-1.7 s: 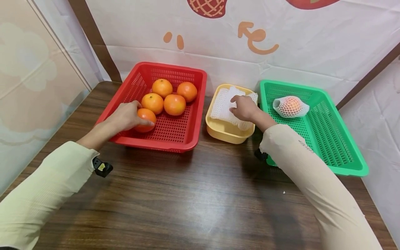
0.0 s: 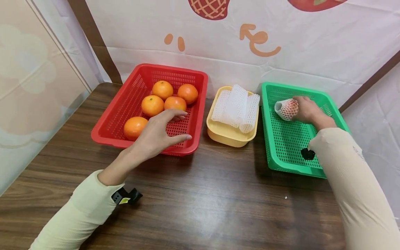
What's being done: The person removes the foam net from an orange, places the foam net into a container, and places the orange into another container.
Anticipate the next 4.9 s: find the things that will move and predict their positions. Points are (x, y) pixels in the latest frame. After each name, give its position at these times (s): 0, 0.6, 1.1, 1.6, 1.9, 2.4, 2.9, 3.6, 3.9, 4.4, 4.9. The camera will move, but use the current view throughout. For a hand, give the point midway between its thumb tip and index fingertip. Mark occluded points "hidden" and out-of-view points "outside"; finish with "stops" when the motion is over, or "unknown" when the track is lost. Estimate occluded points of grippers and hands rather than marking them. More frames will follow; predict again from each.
orange: (291, 108) (291, 114) (290, 101) (271, 103) (250, 117) (223, 143) (225, 172) (224, 176) (221, 177) stops
white foam net: (286, 109) (287, 114) (286, 101) (268, 103) (247, 117) (221, 143) (224, 174) (224, 175) (222, 174) stops
left hand: (180, 126) (185, 127) (186, 124) (191, 128) (200, 134) (207, 144) (214, 168) (213, 170) (212, 166) (211, 164) (205, 159)
right hand: (285, 107) (283, 112) (281, 99) (261, 102) (241, 117) (218, 144) (220, 170) (218, 171) (218, 169) (222, 165) (215, 165)

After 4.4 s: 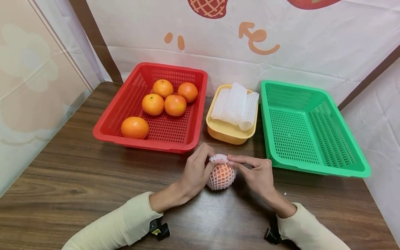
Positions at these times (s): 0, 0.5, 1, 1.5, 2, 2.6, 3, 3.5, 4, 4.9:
orange: (221, 174) (219, 172) (222, 171) (223, 173) (221, 174) (226, 175) (229, 173) (222, 166) (225, 161) (225, 160)
white foam net: (221, 172) (220, 170) (222, 167) (224, 171) (221, 172) (225, 173) (228, 168) (220, 164) (223, 160) (225, 162)
left hand: (211, 161) (205, 155) (216, 158) (212, 161) (211, 156) (216, 161) (216, 164) (211, 157) (214, 157) (211, 160)
right hand: (222, 161) (215, 162) (223, 160) (220, 157) (218, 160) (220, 155) (226, 148) (211, 164) (217, 158) (219, 163)

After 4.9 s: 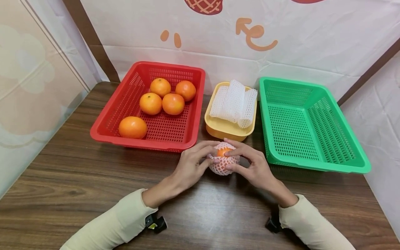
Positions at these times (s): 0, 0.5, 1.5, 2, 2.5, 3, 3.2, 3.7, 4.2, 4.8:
orange: (224, 159) (217, 163) (219, 166) (220, 159) (222, 158) (220, 163) (221, 168) (230, 166) (228, 166) (223, 163)
left hand: (209, 159) (204, 152) (213, 149) (217, 155) (216, 153) (208, 156) (207, 158) (222, 157) (220, 149) (214, 144)
right hand: (218, 161) (218, 157) (215, 152) (217, 148) (218, 148) (213, 154) (215, 154) (226, 149) (224, 145) (218, 148)

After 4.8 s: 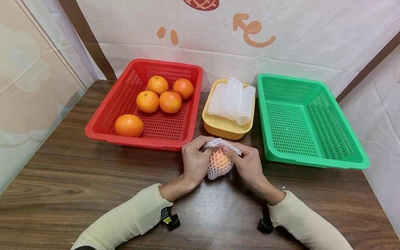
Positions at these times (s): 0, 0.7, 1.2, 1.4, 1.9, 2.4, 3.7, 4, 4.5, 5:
orange: (220, 161) (227, 161) (224, 165) (225, 165) (229, 164) (224, 161) (228, 163) (226, 165) (227, 165) (219, 161)
white foam net: (220, 158) (227, 158) (225, 159) (225, 159) (229, 157) (225, 157) (229, 157) (227, 158) (227, 156) (222, 153)
left hand: (212, 141) (218, 146) (211, 144) (214, 144) (217, 148) (208, 144) (213, 149) (213, 149) (219, 154) (206, 148)
right hand: (216, 146) (222, 141) (217, 149) (219, 146) (223, 142) (219, 153) (225, 144) (222, 146) (222, 146) (218, 146)

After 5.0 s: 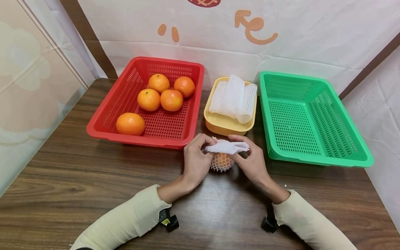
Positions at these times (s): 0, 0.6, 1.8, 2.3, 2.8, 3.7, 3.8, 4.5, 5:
orange: (221, 159) (226, 162) (226, 161) (223, 160) (223, 162) (224, 163) (225, 164) stops
white foam net: (224, 151) (228, 153) (229, 152) (225, 150) (227, 146) (227, 139) (229, 137) (250, 120) (245, 108)
left hand: (208, 147) (220, 148) (220, 147) (213, 145) (218, 146) (217, 144) (218, 145) (222, 157) (224, 162)
right hand: (220, 144) (223, 147) (227, 144) (221, 145) (222, 142) (227, 138) (229, 137) (250, 120) (242, 104)

